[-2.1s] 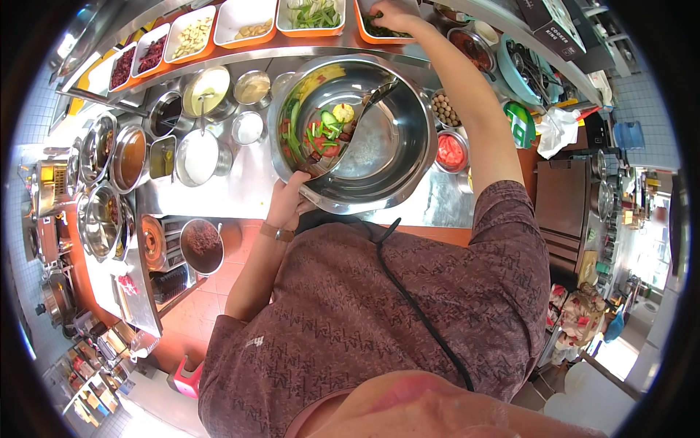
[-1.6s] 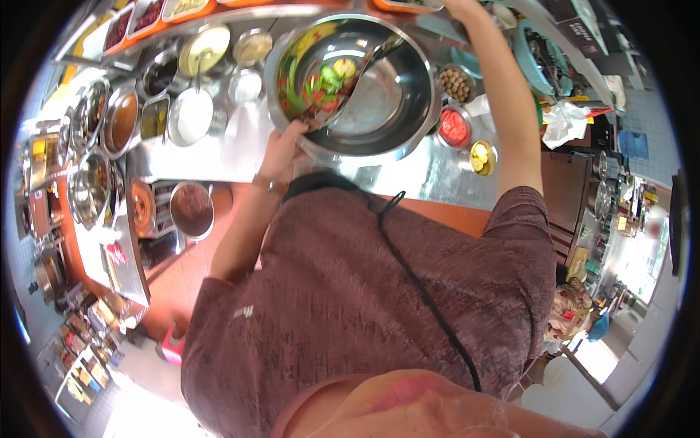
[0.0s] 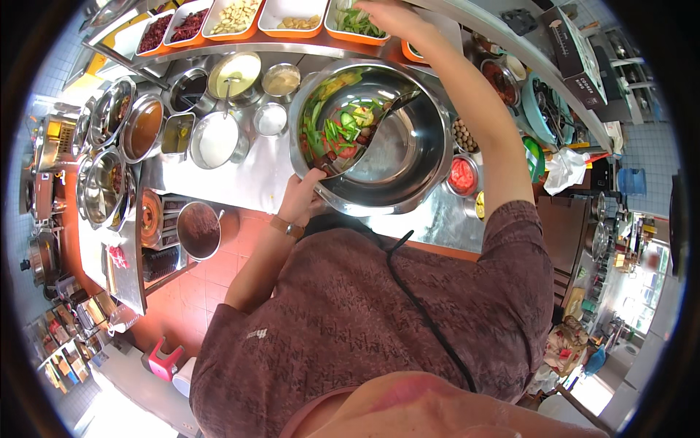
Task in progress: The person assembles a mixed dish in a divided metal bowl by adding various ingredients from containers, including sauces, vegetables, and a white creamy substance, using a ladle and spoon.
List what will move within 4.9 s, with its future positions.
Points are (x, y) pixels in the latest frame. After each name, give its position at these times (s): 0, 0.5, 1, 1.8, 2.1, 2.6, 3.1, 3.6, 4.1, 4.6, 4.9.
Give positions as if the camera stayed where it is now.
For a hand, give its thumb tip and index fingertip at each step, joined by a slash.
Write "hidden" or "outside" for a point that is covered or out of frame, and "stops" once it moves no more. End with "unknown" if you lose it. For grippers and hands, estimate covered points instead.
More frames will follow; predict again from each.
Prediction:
divided metal bowl: (371, 137) (357, 137) (354, 137) (313, 133) (283, 139) (263, 126) (267, 109) (272, 110) (267, 114) (279, 110) (281, 112)
bunch of green pepper strips: (331, 134) (317, 137) (317, 136) (274, 134) (241, 137) (221, 123) (227, 108) (234, 109) (229, 111) (238, 107) (239, 111)
bunch of scallion pieces: (360, 22) (373, 18) (389, 5) (332, 154) (301, 165) (280, 152) (286, 133) (289, 135) (285, 139) (297, 136) (299, 139)
bunch of ginger slices: (299, 23) (299, 23) (299, 23) (299, 23) (294, 21) (298, 13) (274, 23) (288, 124) stops
left hand: (321, 171)/(325, 174) (310, 178)/(312, 181) (308, 176)/(310, 180) (268, 180)/(273, 182) (241, 180)/(248, 180) (221, 162)/(224, 166) (224, 149)/(225, 155) (229, 152)/(228, 158) (229, 153)/(229, 155) (237, 147)/(238, 150) (239, 150)/(240, 149)
right hand: (366, 16)/(362, 11) (382, 20)/(373, 16) (389, 3)/outside (313, 19)/(314, 12) (309, 20)/(313, 18) (313, 3)/(311, 1) (308, 28)/(305, 30) (311, 15)/(320, 17) (316, 18)/(319, 21) (284, 21)/(282, 26) (268, 43)/(264, 48)

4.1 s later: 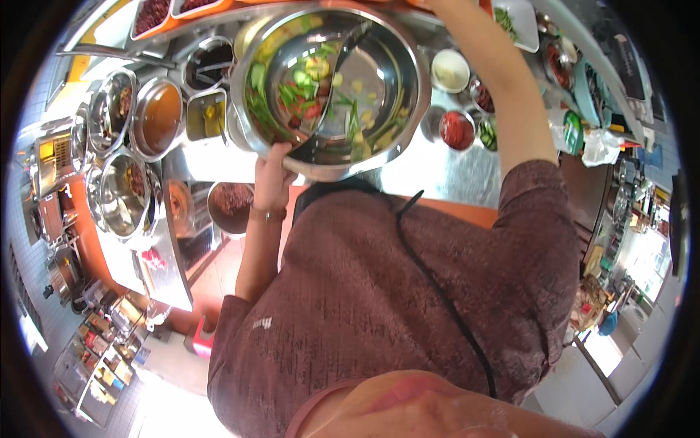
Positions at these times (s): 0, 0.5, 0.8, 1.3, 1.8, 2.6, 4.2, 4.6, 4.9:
divided metal bowl: (331, 91) (349, 88) (353, 90) (346, 92) (348, 95) (354, 106) (189, 162) (209, 125) (239, 108)
bunch of green pepper strips: (290, 94) (306, 88) (310, 91) (302, 93) (303, 96) (309, 107) (167, 179) (181, 141) (204, 119)
bunch of scallion pieces: (350, 116) (365, 115) (369, 119) (363, 120) (366, 123) (371, 133) (210, 169) (232, 142) (258, 129)
bunch of ginger slices: (366, 113) (378, 111) (382, 114) (377, 115) (379, 120) (386, 136) (215, 171) (240, 143) (267, 133)
left hand: (291, 140)/(291, 143) (301, 133)/(302, 137) (305, 138)/(304, 135) (300, 140)/(302, 141) (297, 144)/(300, 145) (305, 155)/(308, 157) (181, 215)/(187, 213) (190, 186)/(199, 177) (208, 164)/(214, 168)
right hand: outside outside (340, 9)/(330, 14) outside (371, 44)/(381, 40) (346, 56)/(345, 48) outside outside outside

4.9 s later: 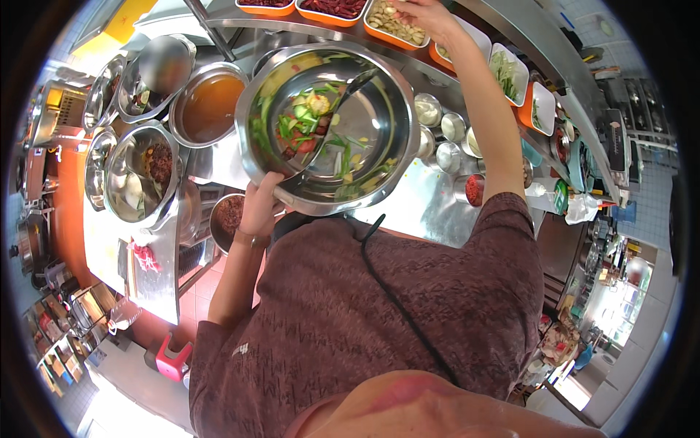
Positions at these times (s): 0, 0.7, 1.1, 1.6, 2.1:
bunch of scallion pieces: (343, 153) (349, 161) (354, 163) (349, 167) (346, 164)
pinch of garlic slices: (392, 21) (372, 20) (377, 22) (371, 22) (387, 14)
left hand: (279, 174)/(284, 180) (287, 177)/(292, 181) (290, 178)/(294, 182) (284, 188)/(290, 188) (282, 183)/(287, 188)
right hand: (399, 3)/(396, 5) (368, 24)/(366, 16) (377, 22)/(377, 19) (377, 26)/(370, 20) (391, 19)/(385, 15)

